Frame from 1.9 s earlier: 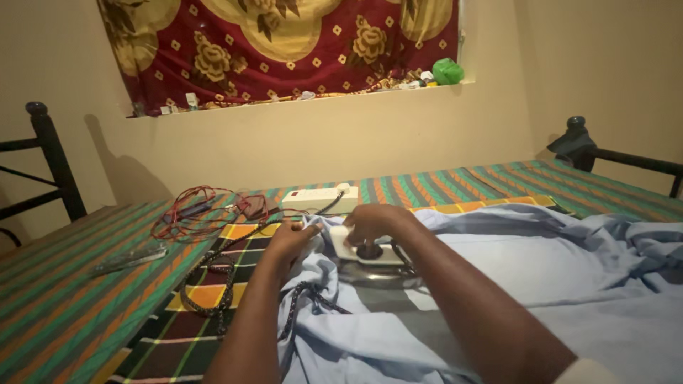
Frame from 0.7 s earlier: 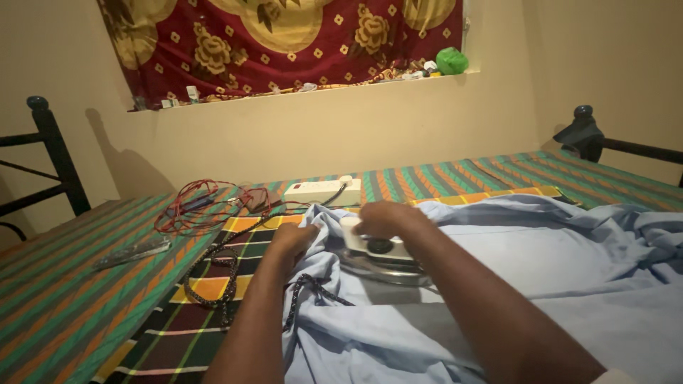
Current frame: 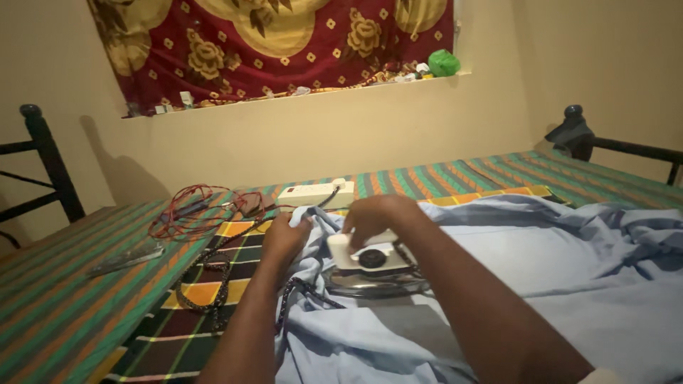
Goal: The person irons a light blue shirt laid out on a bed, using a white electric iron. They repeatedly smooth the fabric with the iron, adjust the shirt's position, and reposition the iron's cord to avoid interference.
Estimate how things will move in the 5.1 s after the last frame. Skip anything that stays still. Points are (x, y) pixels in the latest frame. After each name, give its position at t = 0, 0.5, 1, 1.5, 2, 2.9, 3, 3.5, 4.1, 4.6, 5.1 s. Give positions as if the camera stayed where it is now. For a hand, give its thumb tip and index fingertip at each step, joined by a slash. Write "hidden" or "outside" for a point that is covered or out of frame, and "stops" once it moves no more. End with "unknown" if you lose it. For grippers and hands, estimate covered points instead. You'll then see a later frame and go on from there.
white electric iron: (376, 267) (415, 252) (405, 250) (384, 247) (378, 243) (371, 260) (365, 258) (366, 253) (447, 263) (482, 240) (510, 240)
light blue shirt: (482, 285) (479, 291) (474, 288) (478, 287) (480, 285) (484, 286) (484, 286) (482, 286) (474, 305) (464, 297) (464, 297)
left hand: (310, 218)/(298, 219) (323, 223)/(327, 212) (323, 259)/(321, 252) (322, 245)/(324, 232) (283, 222)/(262, 226) (301, 227)/(301, 228) (302, 228)/(300, 227) (307, 215)/(290, 212) (370, 272)/(372, 265) (374, 273)/(373, 267) (389, 266)/(377, 257)
right hand: (355, 254)/(344, 235) (392, 235)/(397, 232) (380, 233)/(385, 221) (358, 231)/(360, 219) (366, 232)/(353, 215) (360, 240)/(340, 222) (352, 235)/(332, 222) (362, 236)/(358, 225) (439, 224)/(442, 220) (495, 199)/(511, 221) (524, 196)/(543, 220)

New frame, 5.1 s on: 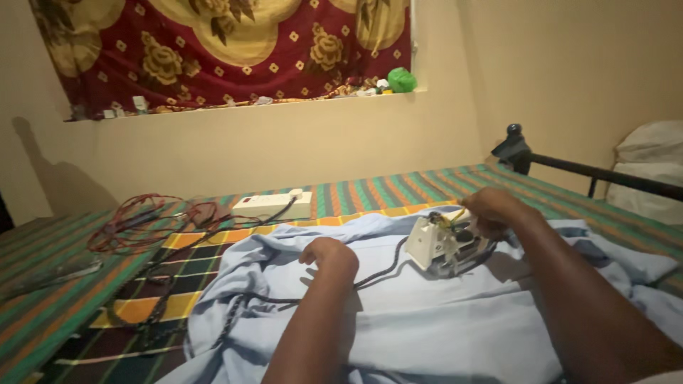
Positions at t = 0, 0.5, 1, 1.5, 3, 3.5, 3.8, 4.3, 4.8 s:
white electric iron: (449, 243) (465, 240) (461, 255) (453, 261) (463, 246) (464, 252) (466, 254) (461, 246) (455, 250)
left hand: (339, 273)/(328, 264) (339, 264)/(339, 255) (373, 256)/(372, 260) (377, 257)/(374, 247) (361, 257)/(361, 260) (361, 258)/(359, 262) (364, 256)/(360, 262) stops
right hand: (461, 201)/(477, 223) (472, 203)/(489, 224) (468, 209)/(490, 230) (469, 214)/(485, 233) (474, 211)/(488, 223) (484, 215)/(489, 224) (475, 213)/(486, 222) (468, 204)/(467, 216) (467, 207)/(465, 220)

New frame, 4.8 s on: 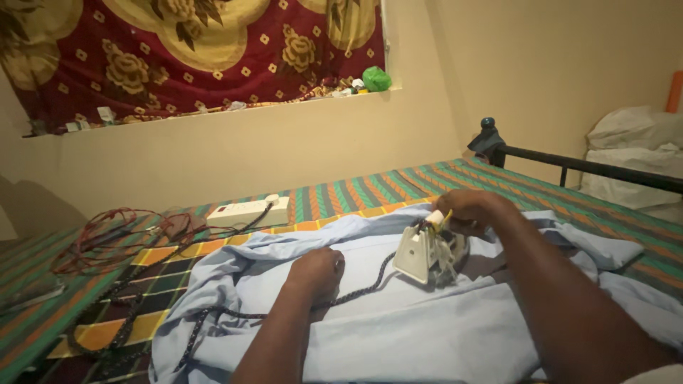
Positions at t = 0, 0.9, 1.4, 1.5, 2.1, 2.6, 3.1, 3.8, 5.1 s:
white electric iron: (430, 252) (440, 261) (437, 247) (438, 251) (431, 256) (440, 253) (440, 255) (442, 246) (417, 253)
left hand: (340, 264)/(338, 269) (339, 264)/(337, 266) (336, 265)/(335, 267) (338, 263)/(337, 264) (336, 266)/(334, 269) (333, 267)/(333, 269) (329, 267)/(330, 269) (312, 265)/(298, 259) (293, 264)/(270, 260)
right hand: (440, 207)/(439, 221) (460, 218)/(476, 227) (446, 204)/(459, 213) (442, 205)/(462, 215) (429, 211)/(438, 219) (444, 216)/(472, 227) (430, 223)/(444, 222) (431, 222)/(434, 220) (411, 229)/(410, 222)

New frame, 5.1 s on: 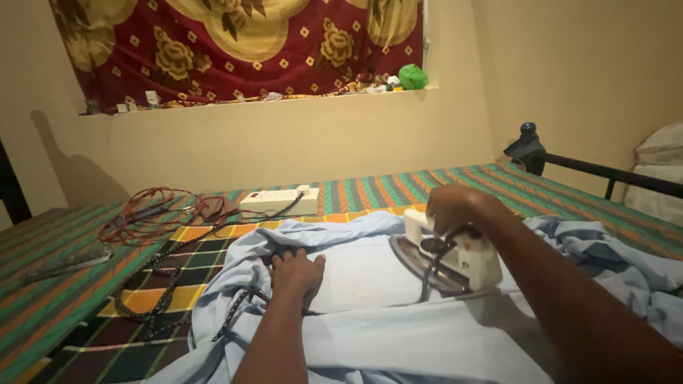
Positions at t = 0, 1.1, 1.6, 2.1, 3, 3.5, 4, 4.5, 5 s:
white electric iron: (448, 256) (417, 258) (410, 270) (385, 267) (335, 266) (321, 265) (320, 273) (318, 272) (336, 272)
light blue shirt: (424, 302) (422, 308) (415, 311) (397, 305) (420, 290) (415, 292) (419, 295) stops
left hand: (323, 256)/(300, 250) (309, 270)/(306, 237) (288, 286)/(297, 265) (267, 254)/(273, 239) (257, 242)/(248, 254) (261, 230)/(258, 239) (255, 228)/(254, 231) (254, 229)/(254, 230) (256, 236)/(257, 232)
right hand: (444, 232)/(442, 224) (408, 236)/(396, 219) (401, 251)/(380, 227) (375, 243)/(362, 222) (326, 242)/(311, 229) (315, 243)/(295, 227) (312, 256)/(290, 238) (309, 252)/(291, 236) (326, 244)/(317, 237)

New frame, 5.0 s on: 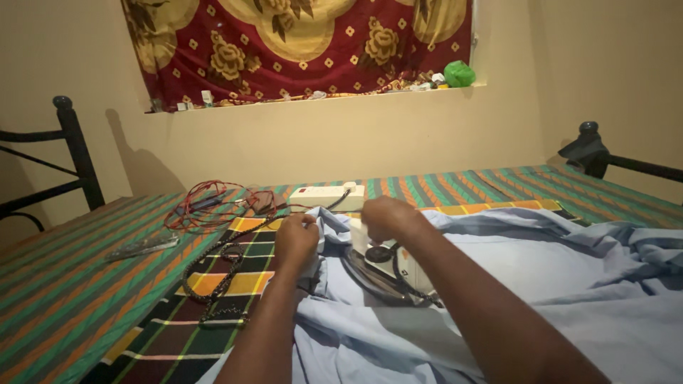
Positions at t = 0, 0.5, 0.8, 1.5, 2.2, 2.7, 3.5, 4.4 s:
white electric iron: (388, 263) (406, 263) (439, 261) (495, 260) (506, 255) (519, 257) (524, 249) (534, 261)
left hand: (311, 224)/(311, 220) (360, 266)/(360, 256) (369, 259)/(368, 251) (390, 248)/(375, 250) (430, 248)/(422, 250) (422, 256)/(417, 257) stops
right hand: (380, 235)/(369, 228) (399, 225)/(397, 222) (432, 226)/(431, 220) (482, 238)/(493, 230) (500, 212)/(496, 212) (519, 209)/(521, 212) (533, 208)/(539, 228) (545, 217)/(575, 236)

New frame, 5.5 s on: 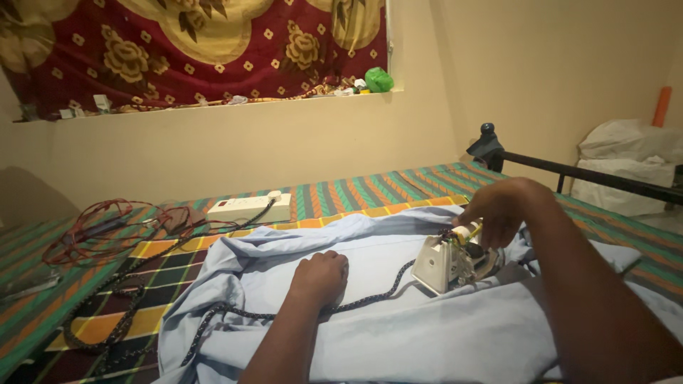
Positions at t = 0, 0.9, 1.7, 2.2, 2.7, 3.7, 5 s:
white electric iron: (457, 259) (446, 252) (440, 246) (437, 253) (437, 252) (451, 252) (446, 255)
right hand: (457, 221)/(478, 232) (447, 213)/(467, 223) (446, 203)/(444, 213) (443, 208)/(444, 217) (441, 209)/(455, 221) (457, 211)/(479, 221) (441, 225)/(453, 225)

